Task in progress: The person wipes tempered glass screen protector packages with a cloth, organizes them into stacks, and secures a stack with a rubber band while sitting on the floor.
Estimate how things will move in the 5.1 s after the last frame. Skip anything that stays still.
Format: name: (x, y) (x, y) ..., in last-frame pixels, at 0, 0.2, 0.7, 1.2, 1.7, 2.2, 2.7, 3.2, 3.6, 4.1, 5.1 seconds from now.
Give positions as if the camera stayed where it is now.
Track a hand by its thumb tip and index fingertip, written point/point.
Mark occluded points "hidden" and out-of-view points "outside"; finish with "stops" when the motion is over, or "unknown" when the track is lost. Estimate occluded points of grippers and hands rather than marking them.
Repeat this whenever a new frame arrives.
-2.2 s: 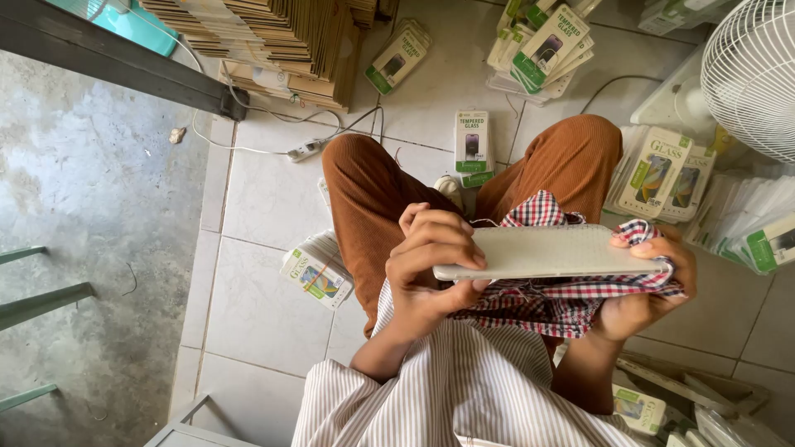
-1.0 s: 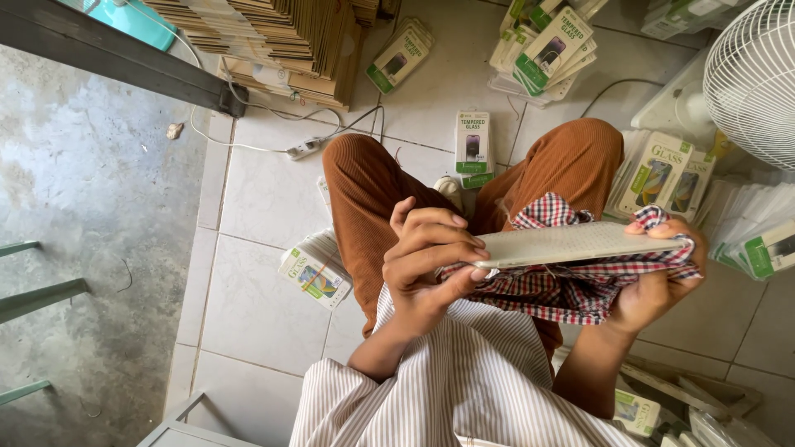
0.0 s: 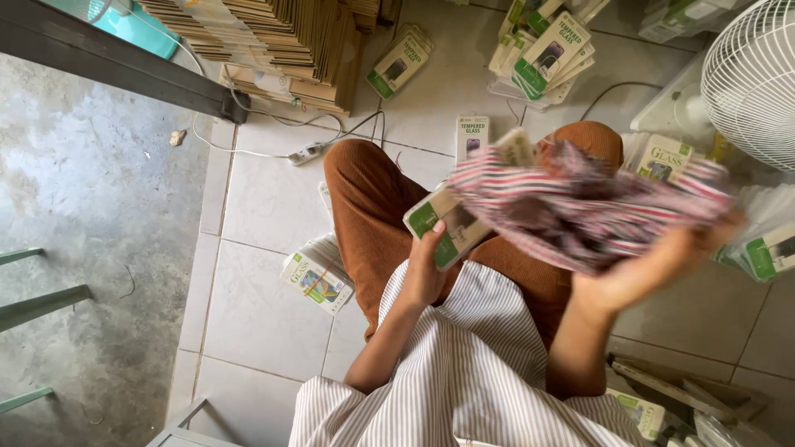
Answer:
red checkered cloth: (584, 211) (510, 185) (562, 176) (469, 206) (471, 204) (512, 193) (484, 181) (443, 205) (408, 244) (569, 143) (503, 180)
white and green tempered glass package: (466, 209) (480, 175) (509, 216) (494, 160) (497, 163) (476, 209) (471, 231) (455, 209) (440, 186) (453, 211) (480, 199)
left hand: (437, 228)/(448, 206) (453, 223)/(461, 180) (484, 256)/(504, 212) (465, 259)/(469, 241) (408, 230)/(461, 198) (462, 246)/(474, 171) (420, 215)/(476, 221) (449, 233)/(443, 203) (431, 193)/(436, 219) (420, 191)/(460, 195) (485, 228)/(492, 170)
right hand: (680, 212)/(714, 188) (456, 203)/(490, 165) (547, 162)/(600, 142) (463, 226)/(476, 203) (458, 268)/(454, 212) (487, 189)/(553, 137) (477, 194)/(502, 144) (445, 240)/(450, 172) (414, 272)/(416, 231) (549, 159)/(568, 140) (487, 207)/(485, 181)

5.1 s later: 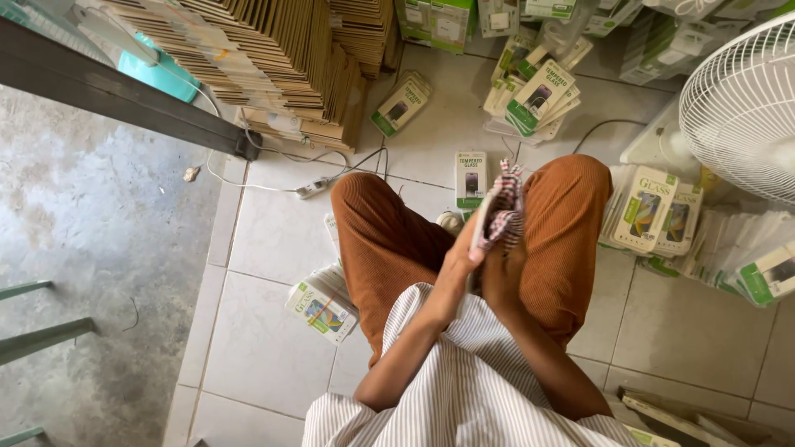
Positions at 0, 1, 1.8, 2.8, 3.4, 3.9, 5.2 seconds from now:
red checkered cloth: (504, 209) (496, 201) (580, 211) (465, 226) (478, 237) (480, 250) (525, 204)
white and green tempered glass package: (483, 223) (517, 183) (519, 227) (437, 245) (478, 206) (498, 210) (498, 191)
left hand: (488, 249)/(494, 197) (470, 243)/(482, 217) (495, 249)/(492, 231) (478, 256)/(494, 231) (469, 235)/(485, 213) (467, 225)/(484, 216) (509, 236)/(491, 184)
right hand: (490, 233)/(488, 210) (468, 232)/(475, 195) (557, 213)/(565, 185) (458, 244)/(465, 223) (474, 245)/(486, 222) (457, 262)/(489, 216) (504, 229)/(496, 220)

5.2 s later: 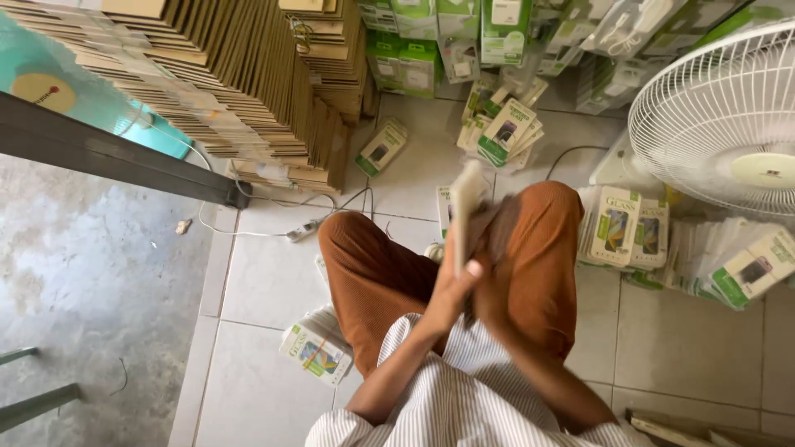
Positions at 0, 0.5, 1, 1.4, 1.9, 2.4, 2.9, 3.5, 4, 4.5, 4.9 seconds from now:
red checkered cloth: (497, 232) (497, 271) (499, 256) (498, 272) (504, 238) (510, 252) (542, 275) (510, 249) (495, 301) (493, 306) (496, 246)
white and green tempered glass package: (465, 221) (462, 239) (479, 260) (491, 237) (492, 227) (495, 239) (516, 246) (453, 248) (455, 251) (474, 272) (462, 292)
left hand: (478, 262)/(459, 215) (461, 264)/(459, 246) (485, 289)/(481, 276) (464, 256)/(497, 251) (472, 288)/(480, 272) (490, 283)/(498, 255) (483, 291)/(508, 239) (457, 234)/(455, 244) (442, 221)/(433, 206) (482, 251)/(490, 219) (464, 247)/(487, 243)
right hand: (480, 257)/(473, 249) (483, 265)/(479, 264) (495, 257)/(493, 259) (471, 273)/(493, 248) (477, 247)/(494, 225) (505, 246)/(520, 219) (530, 247)/(553, 229) (474, 253)/(481, 245) (481, 302)/(476, 284) (474, 313)/(478, 285) (465, 266)/(481, 242)

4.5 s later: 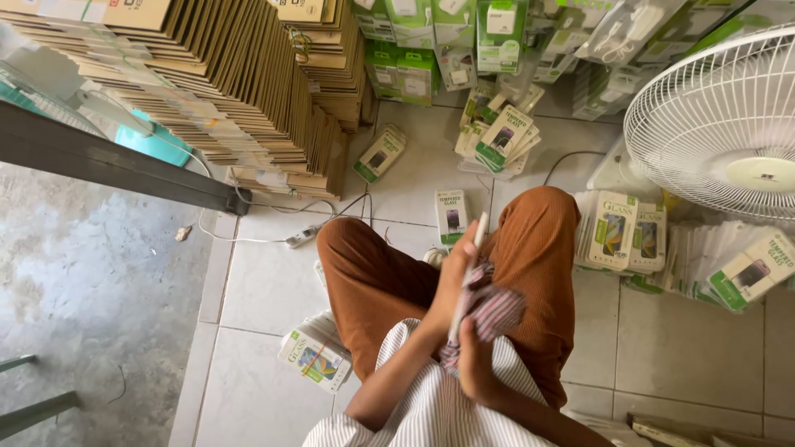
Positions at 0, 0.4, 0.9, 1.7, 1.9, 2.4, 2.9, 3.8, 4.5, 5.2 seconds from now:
red checkered cloth: (489, 313) (491, 253) (487, 254) (428, 281) (401, 297) (345, 333) (396, 289) (469, 258) (476, 251) (504, 310)
white and green tempered glass package: (468, 279) (457, 299) (490, 289) (400, 271) (375, 281) (297, 379) (307, 385) stops
white and green tempered glass package: (452, 216) (452, 216) (452, 216) (452, 216) (452, 216) (452, 216) (457, 212) (460, 210) (477, 201) (464, 421)
left hand: (476, 259)/(483, 227) (458, 255)/(481, 251) (497, 328)/(484, 267) (393, 303)/(376, 281) (365, 312)/(353, 294) (300, 400)/(291, 397) (309, 335)/(286, 320) (444, 279)/(426, 271) (445, 261)/(441, 253) (435, 260)/(460, 249)
right hand: (470, 321)/(475, 292) (460, 274)/(476, 250) (491, 277)/(472, 293) (402, 301)/(418, 287) (379, 316)/(391, 311) (331, 355)/(343, 343) (379, 286)/(399, 267) (463, 254)/(471, 245) (472, 244)/(489, 241) (480, 287)/(488, 294)

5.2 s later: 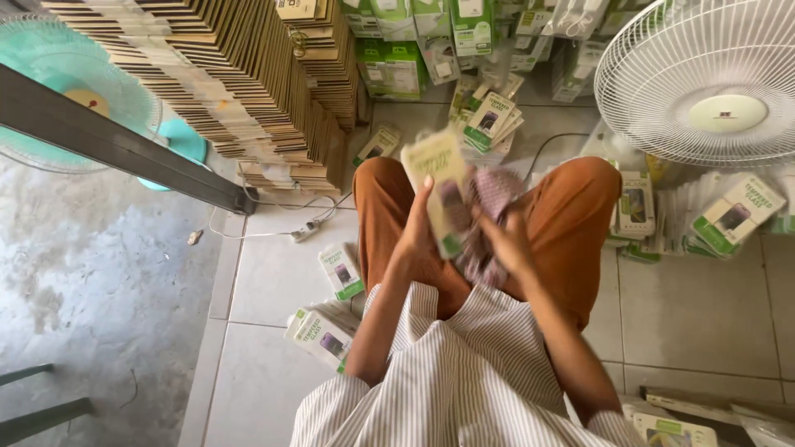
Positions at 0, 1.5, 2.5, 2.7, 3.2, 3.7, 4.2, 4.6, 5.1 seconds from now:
red checkered cloth: (491, 217) (464, 277) (445, 111) (465, 28) (479, 11) (462, 33) (439, 61) (460, 38) (448, 52)
white and green tempered glass package: (441, 192) (471, 243) (468, 46) (454, 26) (456, 34) (454, 18) (455, 15) outside outside
left hand: (426, 173)/(449, 170) (434, 220)/(470, 224) (438, 45)/(476, 56) outside/(468, 9) (447, 2)/(474, 32) (454, 20)/(468, 45) (445, 45)/(459, 28) outside outside
right hand: (467, 197)/(476, 208) (449, 289)/(449, 267) (438, 140)/(440, 109) (448, 38)/(457, 9) (462, 11)/outside (444, 33)/(459, 11) (434, 63)/(444, 46) (449, 36)/(458, 20) (441, 57)/(450, 36)

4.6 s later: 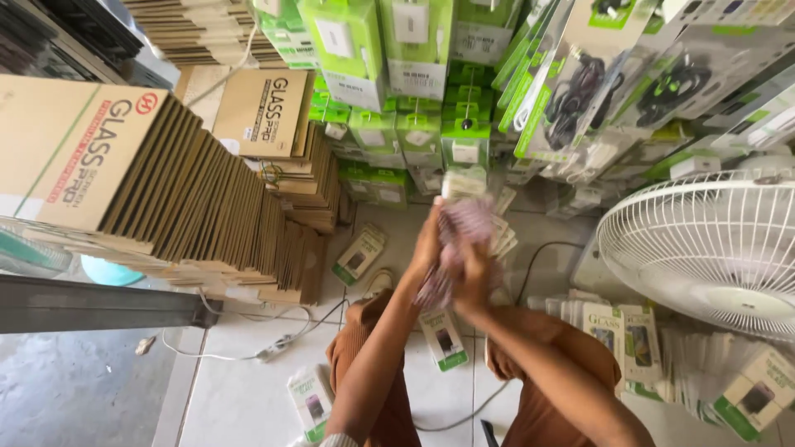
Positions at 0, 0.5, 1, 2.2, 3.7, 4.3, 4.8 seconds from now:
red checkered cloth: (460, 242) (446, 254) (442, 259) (527, 209) (464, 228) (507, 214) (499, 203)
white and green tempered glass package: (462, 223) (442, 219) (439, 224) (481, 251) (448, 239) (471, 268) (471, 267)
left hand: (466, 202)/(471, 205) (439, 196)/(456, 204) (440, 204)/(450, 209) (499, 231)/(502, 229) (450, 193)/(471, 208) (498, 243)/(494, 259) (484, 229)/(493, 229)
right hand: (448, 242)/(457, 222) (439, 261)/(449, 236) (424, 265)/(430, 243) (501, 207)/(513, 194) (445, 246)/(445, 231) (511, 199)/(502, 198) (475, 214)/(481, 193)

